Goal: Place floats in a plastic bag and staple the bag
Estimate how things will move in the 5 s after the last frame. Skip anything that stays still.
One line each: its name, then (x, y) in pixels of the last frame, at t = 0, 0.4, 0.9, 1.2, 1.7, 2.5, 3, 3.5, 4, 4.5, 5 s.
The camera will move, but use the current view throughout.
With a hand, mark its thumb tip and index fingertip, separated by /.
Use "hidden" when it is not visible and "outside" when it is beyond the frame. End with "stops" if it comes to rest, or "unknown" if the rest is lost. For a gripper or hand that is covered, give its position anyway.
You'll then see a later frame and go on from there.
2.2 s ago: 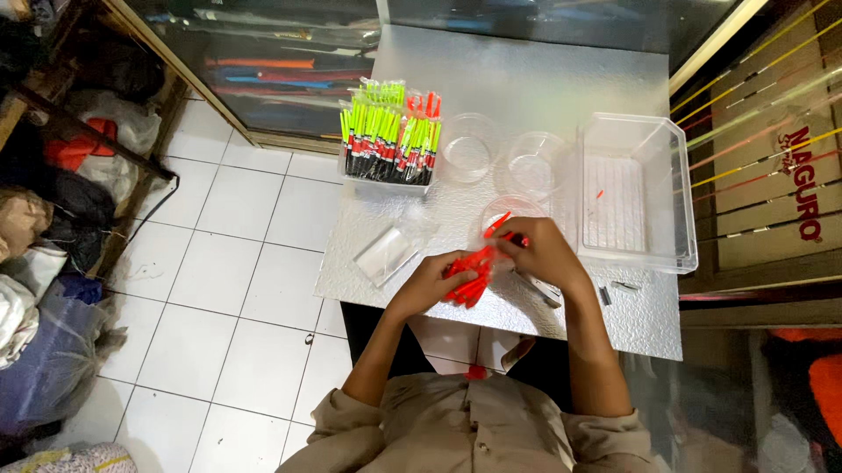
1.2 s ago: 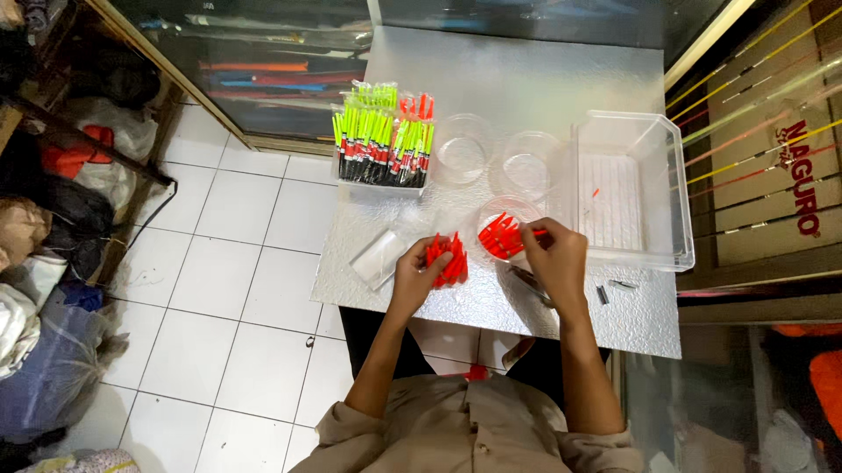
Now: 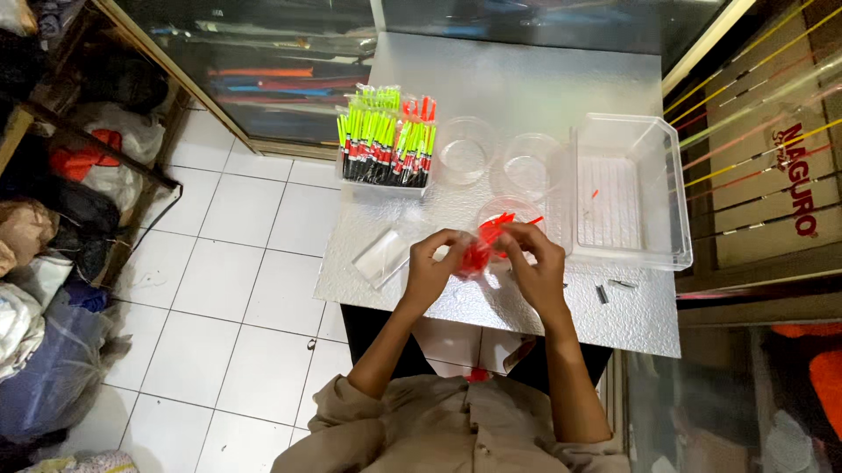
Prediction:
clear bag of red floats: (472, 258) (469, 261) (471, 266) (473, 268) (475, 268) (476, 267) (480, 272) (475, 278) (463, 285) (470, 277) (468, 276)
left hand: (469, 239)/(473, 239) (471, 245)/(468, 241) (460, 252)/(460, 249) (469, 262)/(468, 258) (465, 249)/(469, 247) (471, 258)/(458, 252) (468, 250)/(470, 229) (471, 251)/(478, 249) (459, 247)/(459, 226) (460, 237)/(470, 237) (459, 239)/(472, 242)
right hand: (500, 236)/(499, 225) (490, 251)/(483, 238) (496, 256)/(487, 248) (508, 257)/(501, 232) (497, 252)/(499, 247) (504, 257)/(504, 256) (502, 256)/(519, 262) (524, 255)/(542, 224) (490, 244)/(493, 235) (498, 239)/(499, 231) (501, 245)/(500, 235)

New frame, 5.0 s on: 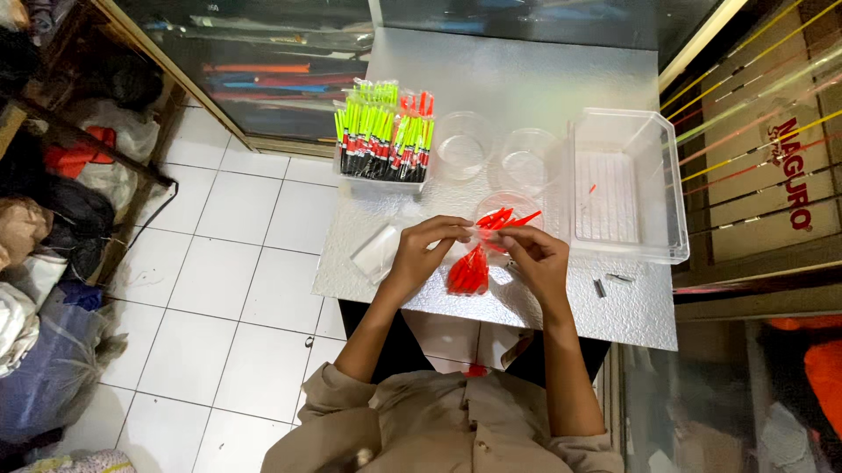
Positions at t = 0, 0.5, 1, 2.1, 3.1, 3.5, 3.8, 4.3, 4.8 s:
left hand: (459, 234)/(472, 236) (476, 239)/(484, 228) (463, 237)/(477, 236) (479, 235)/(483, 229) (467, 241)/(480, 242) (466, 240)/(480, 245) (466, 240)/(478, 246) (481, 252)/(481, 230) (467, 244)/(480, 241)
right hand: (501, 240)/(500, 229) (498, 239)/(507, 228) (503, 240)/(501, 239) (507, 243)/(502, 248) (501, 248)/(498, 245) (504, 252)/(499, 253) (497, 249)/(499, 239) (491, 244)/(485, 237) (498, 250)/(493, 245)

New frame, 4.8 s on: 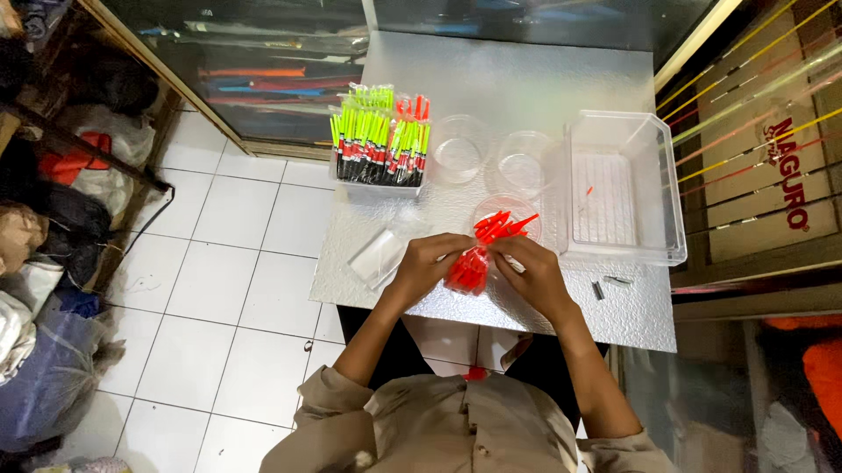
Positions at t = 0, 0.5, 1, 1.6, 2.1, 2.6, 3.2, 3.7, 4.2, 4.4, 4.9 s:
metal stapler: hidden hidden hidden hidden hidden hidden (528, 279) (537, 284) (500, 262) (485, 258) (481, 253)
left hand: (463, 249)/(476, 246) (461, 254)/(473, 250) (463, 258)/(477, 253) (466, 250)/(473, 248) (457, 250)/(471, 250) (460, 251)/(472, 251) (462, 254)/(471, 251) (453, 257)/(453, 235) stops
right hand: (494, 255)/(489, 250) (499, 258)/(493, 257) (484, 261)/(480, 248) (484, 256)/(480, 252) (492, 252)/(487, 254) (491, 253)/(487, 254) (532, 296)/(537, 276) (539, 296)/(539, 280) (487, 270)/(502, 253) (475, 267)/(482, 247) (474, 264)/(479, 245)

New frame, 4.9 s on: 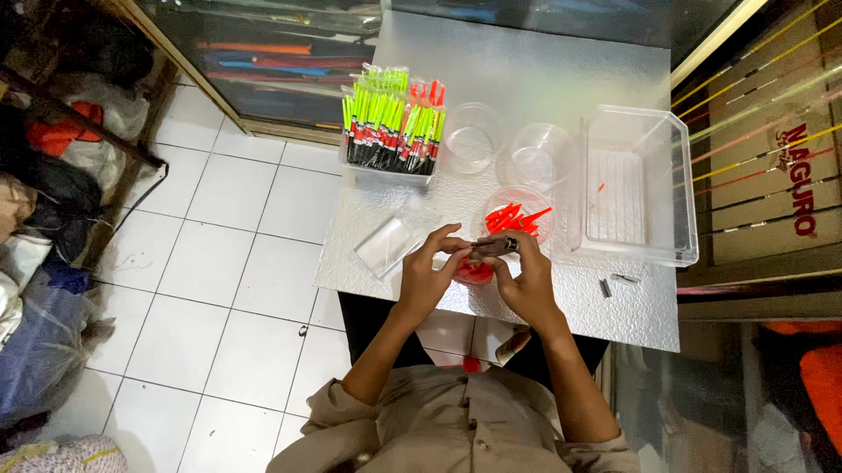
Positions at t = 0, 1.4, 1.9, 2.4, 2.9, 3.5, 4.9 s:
metal stapler: (495, 246) (545, 249) (549, 251) (543, 262) (527, 253) (531, 251) (521, 258)
left hand: (467, 250)/(460, 225) (472, 254)/(477, 235) (502, 255)/(500, 239) (500, 254)/(502, 252) (501, 255)/(505, 251) (485, 255)/(490, 246) (487, 261)/(488, 231)
right hand: (486, 256)/(493, 237) (539, 258)/(559, 239) (547, 256)/(562, 242) (534, 269)/(554, 252) (517, 261)/(533, 242) (520, 257)/(532, 246) (510, 266)/(520, 244)

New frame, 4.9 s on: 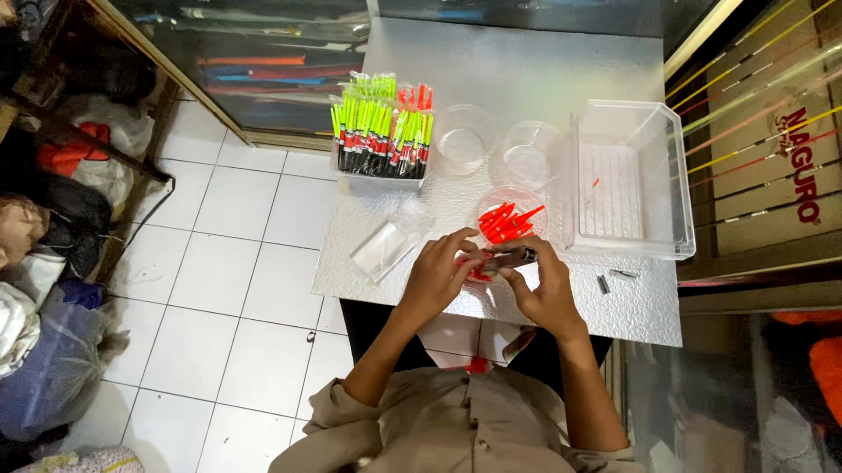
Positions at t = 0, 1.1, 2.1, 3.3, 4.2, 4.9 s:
clear bag of red floats: (475, 269) (474, 269) (475, 266) (456, 260) (401, 140) (402, 142)
left hand: (478, 263)/(477, 233) (480, 273)/(487, 248) (480, 274)/(473, 237) (450, 244)/(441, 230) (387, 154)/(373, 132) (393, 167)/(380, 139)
right hand: (500, 267)/(508, 245) (498, 257)/(502, 244) (505, 255)/(520, 232) (452, 280)/(474, 237) (404, 147)/(416, 126) (393, 157)/(422, 117)

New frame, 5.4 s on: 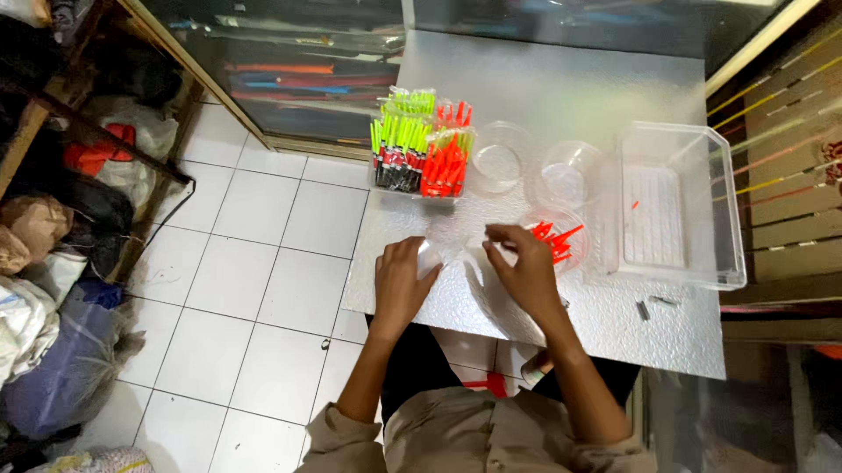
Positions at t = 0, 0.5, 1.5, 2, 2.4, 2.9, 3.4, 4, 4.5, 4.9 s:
empty clear plastic bags: (432, 255) (461, 287) (466, 279) (474, 289) (478, 285) (482, 281) (483, 283) (485, 285) stops
left hand: (440, 265)/(425, 240) (453, 305)/(453, 259) (468, 308)/(454, 259) (472, 289)/(475, 272) (479, 281)/(484, 271) (484, 279)/(484, 268) (492, 286)/(494, 264) (492, 285)/(497, 274) (492, 283)/(492, 281) (493, 279)/(496, 271)
right hand: (483, 245)/(488, 229) (498, 288)/(497, 271) (494, 289)/(485, 281) (494, 288)/(497, 279) (499, 284)/(500, 282) (505, 283)/(505, 272) (508, 288)/(502, 281) (506, 280)/(503, 281) stops

